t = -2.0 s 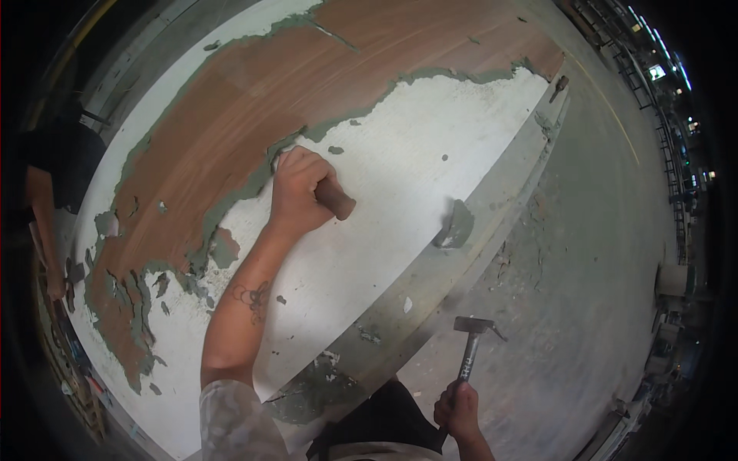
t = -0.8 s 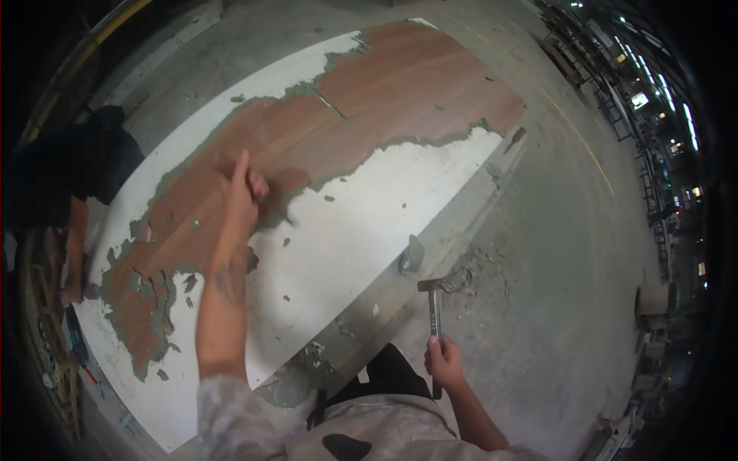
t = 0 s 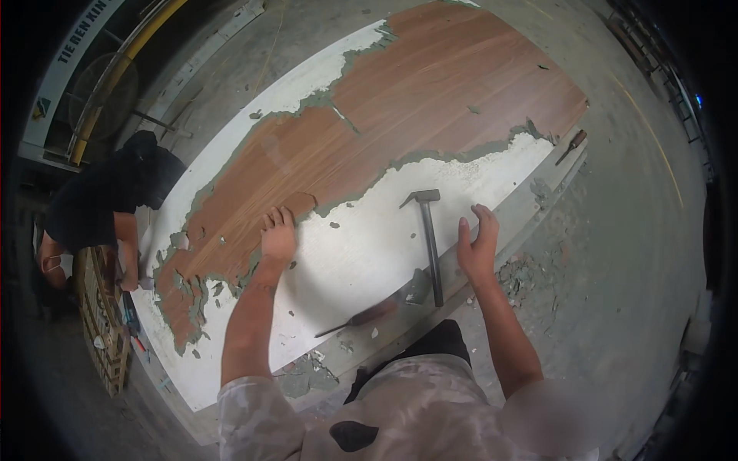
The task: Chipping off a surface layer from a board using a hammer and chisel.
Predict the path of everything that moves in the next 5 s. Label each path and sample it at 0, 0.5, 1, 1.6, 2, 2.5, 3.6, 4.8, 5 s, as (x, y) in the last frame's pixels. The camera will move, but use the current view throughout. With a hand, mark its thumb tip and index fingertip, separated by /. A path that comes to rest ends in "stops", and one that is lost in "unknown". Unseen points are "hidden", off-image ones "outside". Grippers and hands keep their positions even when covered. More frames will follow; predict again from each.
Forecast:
steel claw hammer: (429, 234) (429, 234) (429, 234) (429, 234) (429, 234) (438, 229) (447, 376) (382, 367) (362, 364)
wooden-handled chisel: (360, 319) (360, 319) (360, 319) (360, 319) (360, 319) (360, 319) (332, 334) (299, 283) (301, 285)
large gray-green coating flake: (291, 210) (260, 200) (287, 308) (296, 325) stops
left hand: (289, 230)/(280, 207) (253, 207)/(245, 206) (257, 298)/(255, 290) (252, 282)/(242, 252) (251, 271)/(252, 247) (245, 274)/(238, 251) (356, 337)/(339, 337) (325, 291)/(305, 286) (322, 308)/(310, 286)
right hand: (464, 223)/(474, 209) (400, 261)/(404, 245) (324, 252)/(323, 233) (279, 256)/(262, 237) (274, 248)/(266, 234) (439, 248)/(458, 242) (433, 380)/(433, 391) (370, 375)/(372, 384) (352, 373)/(358, 378)

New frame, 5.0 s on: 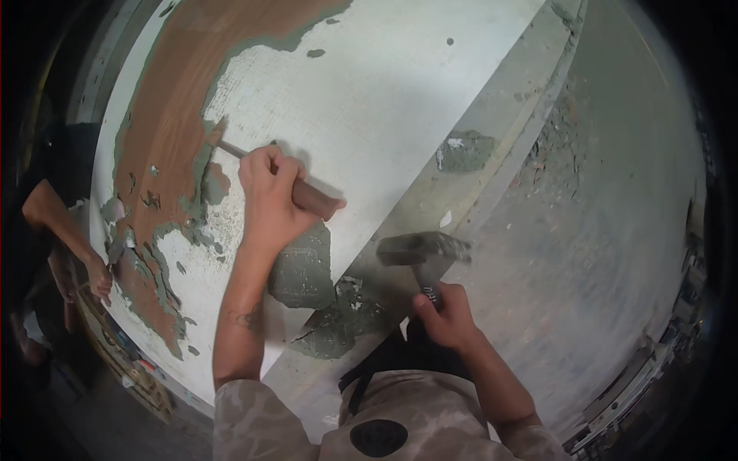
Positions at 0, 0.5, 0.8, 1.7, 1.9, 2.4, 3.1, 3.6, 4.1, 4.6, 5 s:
steel claw hammer: (427, 277) (418, 267) (420, 260) (443, 293) (449, 282) (378, 231) (338, 223) (354, 227) (331, 215) (526, 232) (521, 255)
wooden-handled chisel: (283, 182) (273, 182) (279, 183) (273, 170) (268, 171) (265, 166) (257, 162) (252, 158) (248, 155) (208, 158) (158, 211)
left hand: (330, 207)/(298, 172) (317, 203)/(305, 181) (325, 195)/(307, 193) (294, 165)/(280, 168) (285, 165)/(272, 166) (279, 159)/(276, 153) (271, 160)/(269, 152) (260, 154)/(258, 151) (266, 149)/(254, 150) (228, 156)/(219, 153) (187, 180)/(162, 185)
right hand: (416, 297)/(423, 300) (410, 296)/(423, 296) (411, 283)/(426, 285) (409, 307)/(384, 296) (417, 279)/(389, 285) (345, 237)/(325, 260) (309, 241)/(303, 259) (310, 230)/(301, 252) (289, 228)/(291, 251) (512, 237)/(506, 255) (507, 261)/(497, 281)

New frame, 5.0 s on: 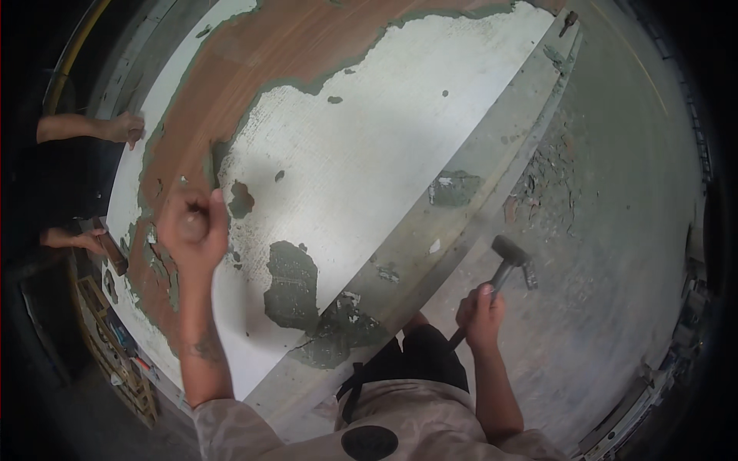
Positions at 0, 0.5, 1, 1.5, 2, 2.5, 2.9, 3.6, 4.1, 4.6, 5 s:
steel claw hammer: (499, 278) (523, 333) (526, 316) (437, 351) (377, 379) (355, 388) (359, 362) (356, 352) (365, 347) (380, 373) (345, 341)
wooden-handled chisel: (193, 217) (148, 233) (271, 350) (274, 275) (269, 277) (268, 276) (274, 273) (268, 273) (277, 272) (276, 275) (271, 272)
smaller gray-green coating flake: (210, 167) (153, 218) (351, 342) (396, 308) stops
left hand: (222, 194)/(200, 196) (154, 220)/(153, 220) (315, 347)/(303, 352) (308, 289)/(304, 294) (303, 293)/(284, 293) (298, 289)/(277, 287) (303, 273)/(287, 282) (295, 265)/(279, 276) (308, 277)/(289, 278) (305, 278)/(287, 282) (299, 274)/(286, 279)
right hand: (487, 284)/(478, 301) (510, 336)/(507, 347) (512, 319)/(510, 334) (418, 361)/(418, 370) (366, 396)/(367, 388) (350, 395)/(338, 382) (352, 366)/(328, 363) (345, 352)/(323, 351) (363, 363)/(349, 355) (371, 377)/(348, 366) (323, 350)/(320, 356)

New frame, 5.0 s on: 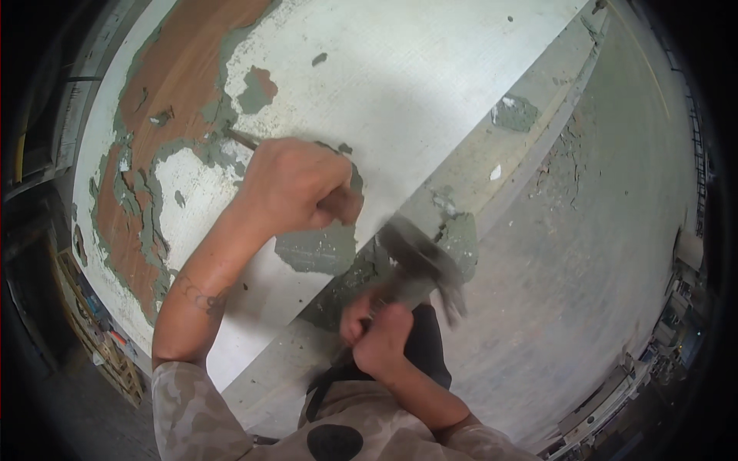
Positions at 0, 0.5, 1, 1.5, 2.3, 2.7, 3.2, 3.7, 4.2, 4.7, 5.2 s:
steel claw hammer: (398, 286) (379, 256) (362, 252) (431, 273) (431, 282) (495, 316) (536, 343) (589, 282) (579, 255) (494, 314) (464, 314)
wooden-handled chisel: (297, 177) (295, 161) (272, 150) (281, 212) (282, 209) (287, 191) (258, 256) (350, 299) (268, 385) (210, 328) (197, 304)
left hand: (338, 183)/(323, 186) (329, 182)/(326, 172) (301, 158)/(292, 157) (321, 244)/(308, 241) (321, 246)/(304, 236) (344, 216)/(315, 221) (289, 264)/(273, 254) (379, 291)/(358, 284) (265, 391)/(254, 379) (213, 321)/(205, 323) (218, 309)/(204, 304)
right hand: (373, 299)/(355, 310) (368, 285)/(349, 295) (379, 289)/(348, 297) (436, 287)/(393, 292) (437, 302)/(398, 304) (496, 339)/(464, 340) (535, 359)/(514, 366) (585, 289)/(579, 297) (575, 255)/(573, 269) (492, 334)/(511, 327) (462, 336)/(483, 322)

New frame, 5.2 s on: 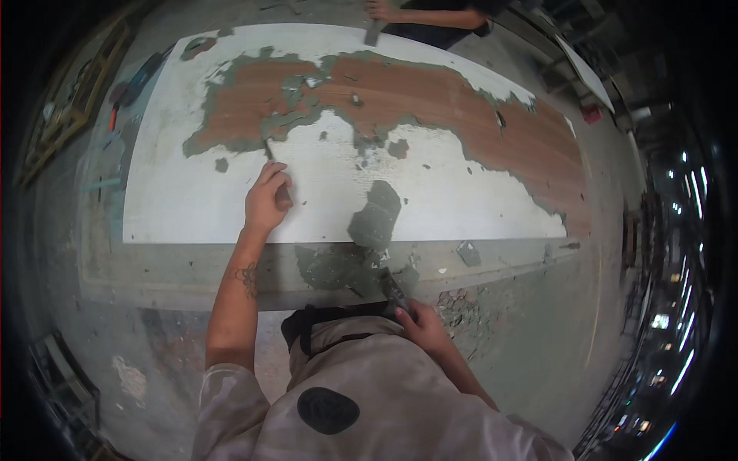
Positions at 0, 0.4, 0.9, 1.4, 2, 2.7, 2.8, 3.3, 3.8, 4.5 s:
steel claw hammer: (402, 302) (429, 299) (450, 298) (398, 317) (373, 282) (391, 256) (400, 266) (380, 331) (376, 300) (354, 263)
wooden-handled chisel: (278, 180) (369, 209) (364, 205) (364, 197) (364, 200) (359, 192) (361, 187) (363, 204) (362, 204) (361, 195)
left hand: (280, 196)/(285, 184) (368, 226)/(378, 215) (359, 235)/(372, 219) (367, 213)/(372, 207) (367, 210)/(372, 206) (364, 198)/(368, 195) (367, 194)/(370, 190) (377, 226)/(370, 217) (378, 220)/(365, 210) (377, 210)/(366, 203)
right hand: (397, 311)/(406, 318) (430, 307)/(434, 314) (442, 297)/(440, 307) (389, 320)/(384, 332) (372, 282)/(377, 290) (382, 257)/(401, 261) (393, 267)/(407, 269) (366, 326)/(366, 324) (381, 291)/(356, 298) (347, 252)/(334, 263)

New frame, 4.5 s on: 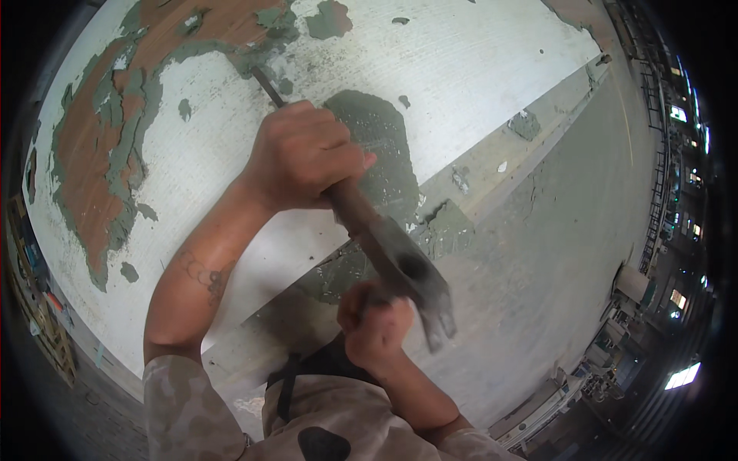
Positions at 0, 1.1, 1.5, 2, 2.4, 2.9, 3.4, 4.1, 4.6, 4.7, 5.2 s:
steel claw hammer: (386, 294) (441, 332) (419, 308) (462, 314) (454, 320) (456, 336) (458, 358) (456, 317) (454, 321) (437, 289) (458, 295)
wooden-handled chisel: (317, 156) (344, 175) (341, 164) (359, 164) (351, 166) (353, 167) (361, 160) (365, 161) (367, 160) (358, 162) (357, 157)
left hand: (365, 159)/(336, 167) (390, 167)/(356, 179) (378, 149)/(360, 161) (399, 145)/(379, 160) (394, 162)/(365, 175) (394, 190)/(375, 179) (405, 157)/(372, 169) (421, 180)/(386, 170) (406, 156)/(379, 171) (401, 149)/(377, 165) (398, 156)/(373, 171)
right hand: (365, 306)/(354, 298) (450, 362)/(398, 327) (416, 322)/(383, 302) (482, 345)/(426, 318) (470, 350)/(418, 322) (469, 371)/(412, 335) (464, 378)/(404, 344) (477, 344)/(417, 322) (450, 330)/(398, 316) (438, 311)/(390, 307) (464, 310)/(414, 303)

